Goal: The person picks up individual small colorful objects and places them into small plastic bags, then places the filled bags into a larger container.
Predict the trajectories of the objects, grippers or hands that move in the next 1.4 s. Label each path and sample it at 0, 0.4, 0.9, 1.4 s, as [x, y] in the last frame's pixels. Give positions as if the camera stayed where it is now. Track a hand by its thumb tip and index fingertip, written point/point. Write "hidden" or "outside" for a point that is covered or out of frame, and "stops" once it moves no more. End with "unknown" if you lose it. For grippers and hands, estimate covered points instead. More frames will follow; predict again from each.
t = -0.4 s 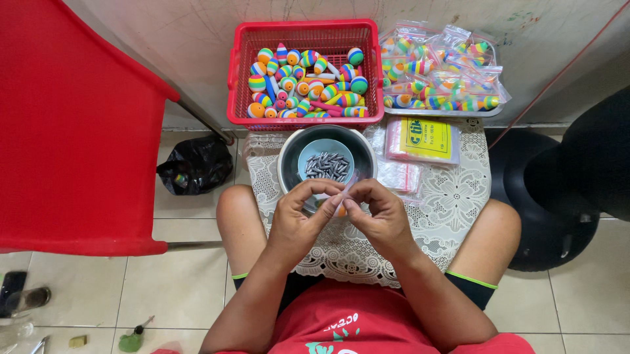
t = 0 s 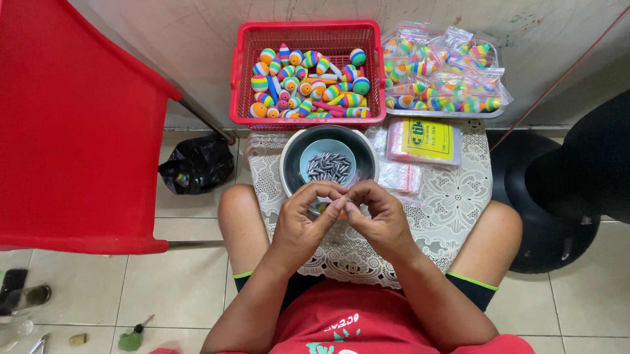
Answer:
left hand: [344, 199]/[342, 199] [343, 204]/[339, 206] [327, 194]/[326, 198] [311, 191]/[312, 195]
right hand: [345, 204]/[346, 200] [343, 208]/[344, 208] [341, 212]/[342, 214] [337, 217]/[338, 217]

